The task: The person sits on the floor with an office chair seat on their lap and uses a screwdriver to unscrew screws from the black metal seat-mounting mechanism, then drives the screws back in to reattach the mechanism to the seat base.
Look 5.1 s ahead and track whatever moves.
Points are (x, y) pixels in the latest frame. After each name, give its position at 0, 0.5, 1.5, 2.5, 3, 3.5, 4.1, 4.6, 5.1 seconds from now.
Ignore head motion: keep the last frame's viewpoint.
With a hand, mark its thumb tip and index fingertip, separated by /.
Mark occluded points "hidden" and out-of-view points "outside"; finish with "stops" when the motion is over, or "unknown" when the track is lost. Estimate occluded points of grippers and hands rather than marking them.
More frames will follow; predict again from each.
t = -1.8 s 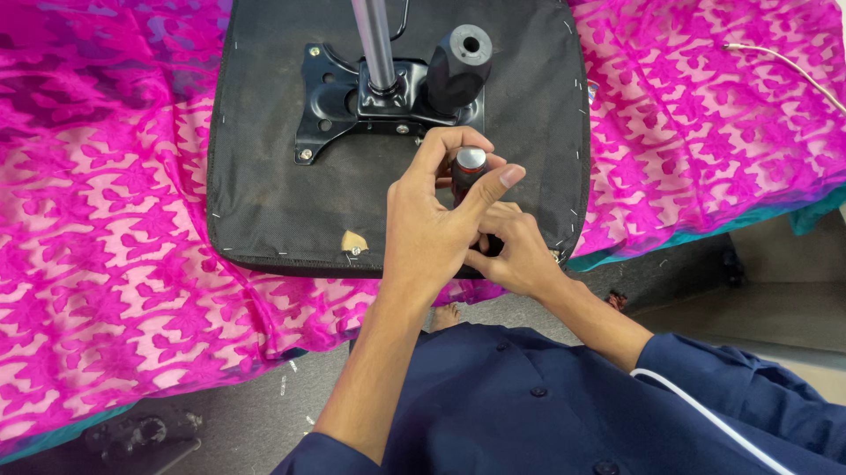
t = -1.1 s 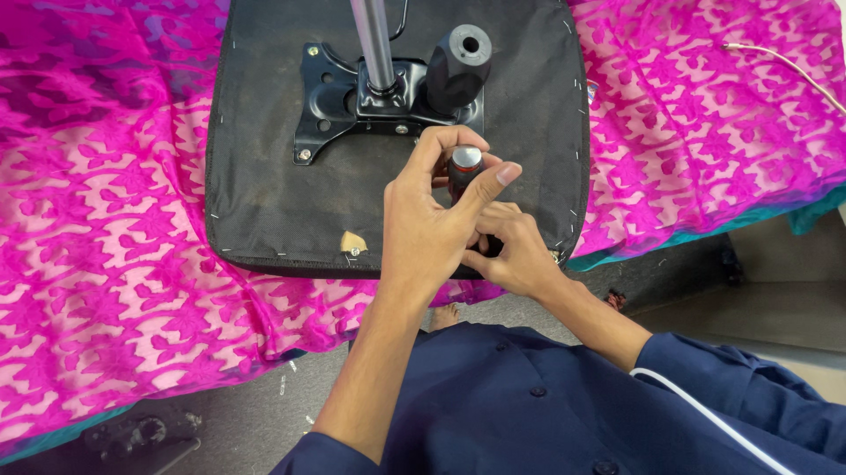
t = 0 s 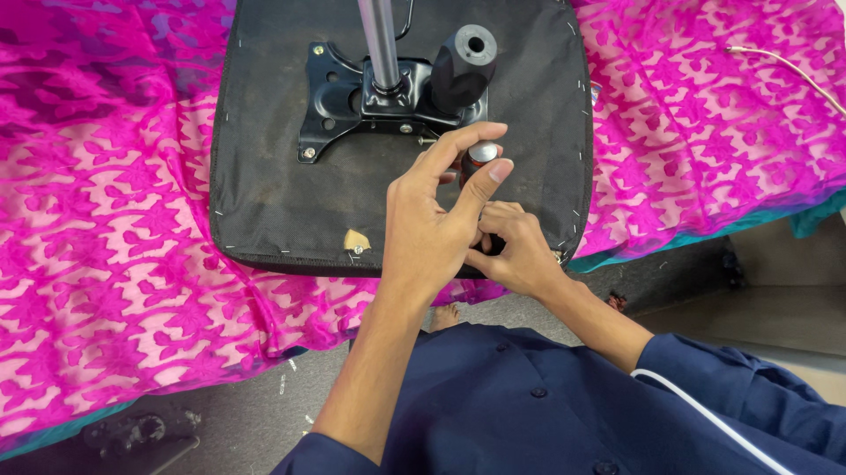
black and red screwdriver with silver cap: (478, 173) (482, 175) (481, 174) (477, 173) (479, 174) (460, 163) (482, 169) (461, 174) (453, 177)
left hand: (508, 166)/(498, 130) (516, 169)/(502, 134) (517, 169)/(501, 137) (513, 168)/(496, 136) (514, 171)/(495, 136) (474, 147)/(474, 117) (505, 156)/(506, 134) (462, 157)/(482, 153) (460, 153)/(474, 159)
right hand: (460, 254)/(479, 242) (459, 253)/(467, 238) (459, 256)/(467, 240) (461, 256)/(475, 245) (460, 257)/(471, 243) (462, 255)/(480, 247) (464, 249)/(465, 232) (463, 253)/(478, 245) (458, 258)/(482, 248)

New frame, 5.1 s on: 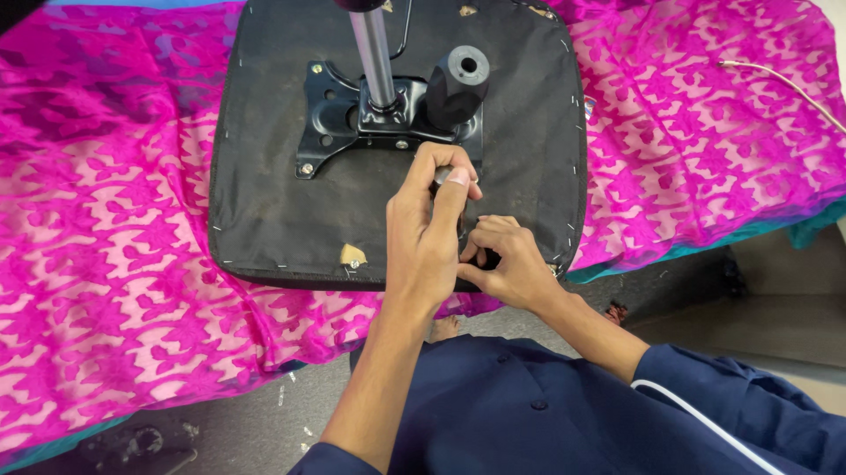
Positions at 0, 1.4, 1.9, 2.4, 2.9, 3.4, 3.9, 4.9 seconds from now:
black and red screwdriver with silver cap: (451, 193) (467, 200) (472, 208) (473, 213) stops
left hand: (458, 169)/(471, 174) (496, 155)/(481, 206) (493, 154)/(495, 208) (473, 153)/(492, 213) (474, 154)/(492, 215) (473, 156)/(489, 220) (473, 157)/(488, 224) (475, 158)/(487, 227)
right hand: (456, 270)/(479, 260) (463, 260)/(462, 239) (465, 261)/(463, 238) (464, 266)/(472, 251) (463, 265)/(469, 249) (464, 265)/(470, 245) (463, 264)/(474, 248) (462, 265)/(471, 252)

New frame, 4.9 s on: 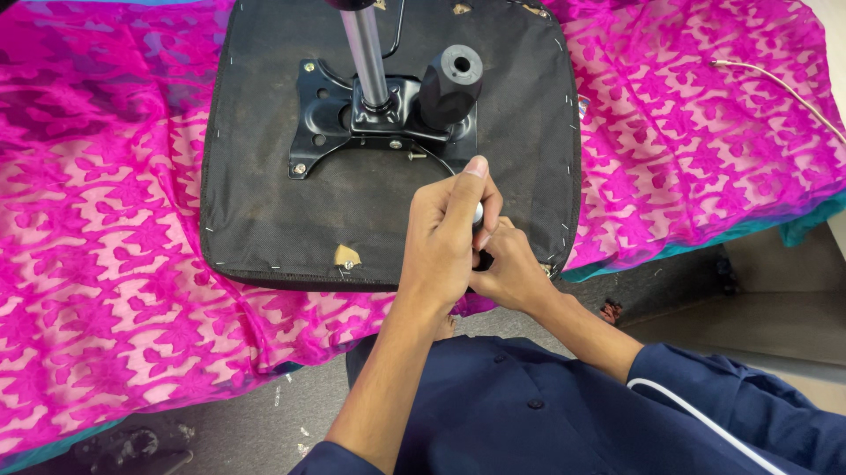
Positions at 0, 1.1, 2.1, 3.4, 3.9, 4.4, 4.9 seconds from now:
black and red screwdriver with silver cap: (472, 222) (472, 207) (483, 196) (472, 200) (477, 195) (487, 194) (490, 191)
left hand: (475, 162)/(486, 230) (521, 177)/(495, 198) (494, 158)/(499, 161) (518, 185)/(498, 172) (487, 160)/(495, 185) (523, 152)/(503, 204) (524, 145)/(508, 203)
right hand: (460, 268)/(469, 255) (459, 269)/(459, 247) (458, 266)/(466, 252) (454, 267)/(455, 240) (448, 267)/(471, 261) (432, 272)/(433, 243) (430, 275)/(437, 243)

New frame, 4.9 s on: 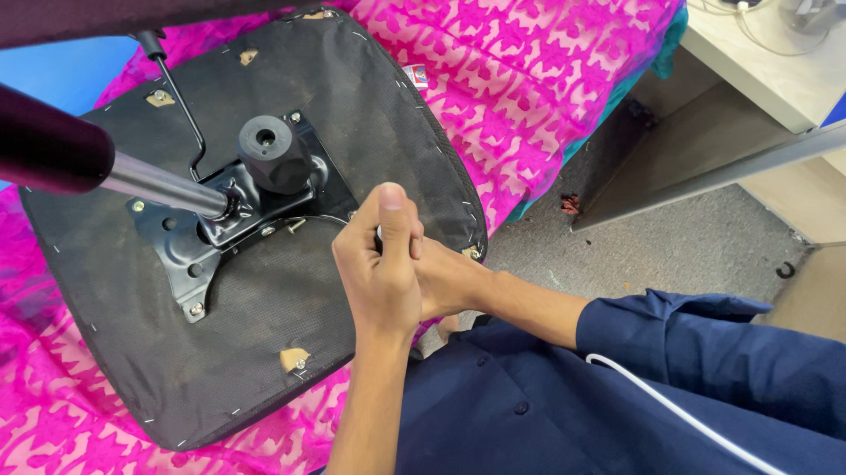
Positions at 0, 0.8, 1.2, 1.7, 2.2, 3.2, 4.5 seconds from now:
black and red screwdriver with silver cap: (386, 241) (343, 284) (344, 292) (342, 295) (345, 286) (392, 267) (435, 251)
left hand: (391, 185)/(412, 237) (350, 223)/(363, 261) (349, 235)/(365, 264) (343, 237)/(368, 264) (354, 237)/(364, 253) (362, 230)/(411, 236) (459, 207)/(451, 243)
right hand: (390, 312)/(381, 277) (395, 308)/(409, 288) (393, 302)/(416, 285) (396, 304)/(417, 290) (398, 306)/(414, 292) (415, 303)/(395, 275) (391, 309)/(381, 283)

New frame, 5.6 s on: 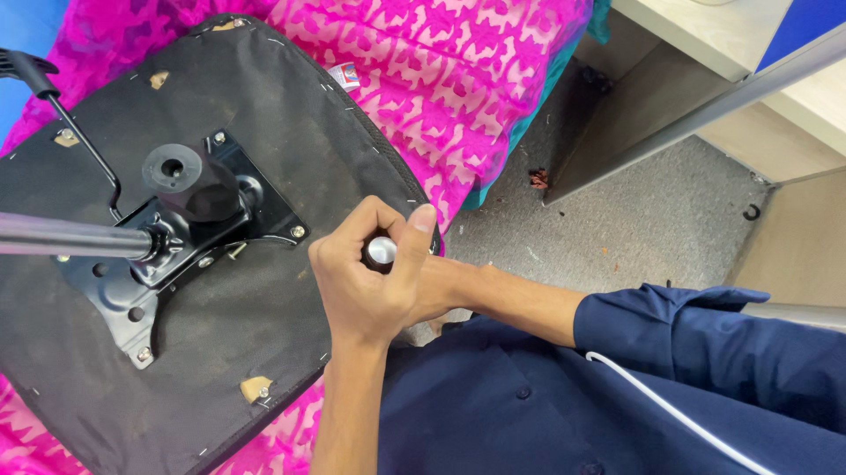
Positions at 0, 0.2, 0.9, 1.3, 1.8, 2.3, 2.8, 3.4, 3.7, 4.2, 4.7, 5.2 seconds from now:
black and red screwdriver with silver cap: (381, 255) (370, 249) (309, 269) (312, 286) (331, 276) (323, 277) (341, 290) (309, 299) (317, 287) (320, 312) (316, 318) (336, 309)
left hand: (423, 209)/(400, 243) (402, 193)/(387, 232) (315, 231)/(320, 232) (355, 252)/(334, 247) (372, 250)/(325, 239) (307, 265)/(302, 225) (382, 269)/(337, 238) (320, 268)/(301, 255) (339, 265)/(298, 231) (314, 296)/(338, 289) (309, 275)/(330, 274) (368, 266)/(340, 263)
right hand: (367, 319)/(355, 288) (369, 310)/(351, 280) (368, 299)/(355, 282) (373, 293)/(366, 275) (372, 298)/(369, 277) (378, 299)/(368, 283) (385, 291)/(374, 277) (376, 302)/(375, 286) (375, 295)/(368, 275) (378, 298)/(351, 272) (372, 306)/(360, 281) (359, 304)/(347, 264)

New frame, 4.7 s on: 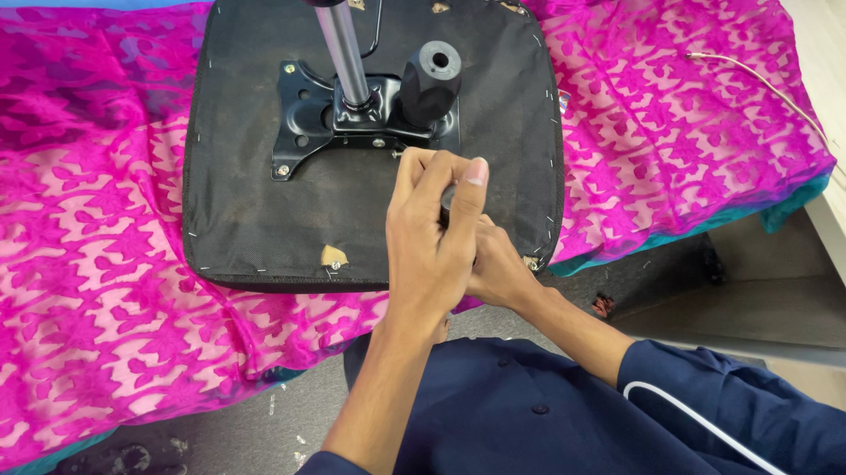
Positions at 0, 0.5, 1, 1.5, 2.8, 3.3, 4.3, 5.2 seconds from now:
black and red screwdriver with silver cap: (451, 210) (473, 210) (477, 215) (470, 212) (464, 202) (489, 191) (487, 206) (491, 215)
left hand: (480, 169)/(476, 189) (527, 187)/(496, 181) (535, 215)/(515, 178) (496, 204)/(504, 178) (505, 185)/(489, 194) (518, 185)/(509, 158) (488, 162)/(510, 191) (507, 171)/(493, 224)
right hand: (439, 264)/(442, 241) (437, 253)/(446, 219) (445, 245)/(450, 210) (440, 252)/(448, 235) (445, 256)/(450, 229) (450, 261)/(445, 233) (451, 257)/(461, 246) (442, 260)/(449, 239)

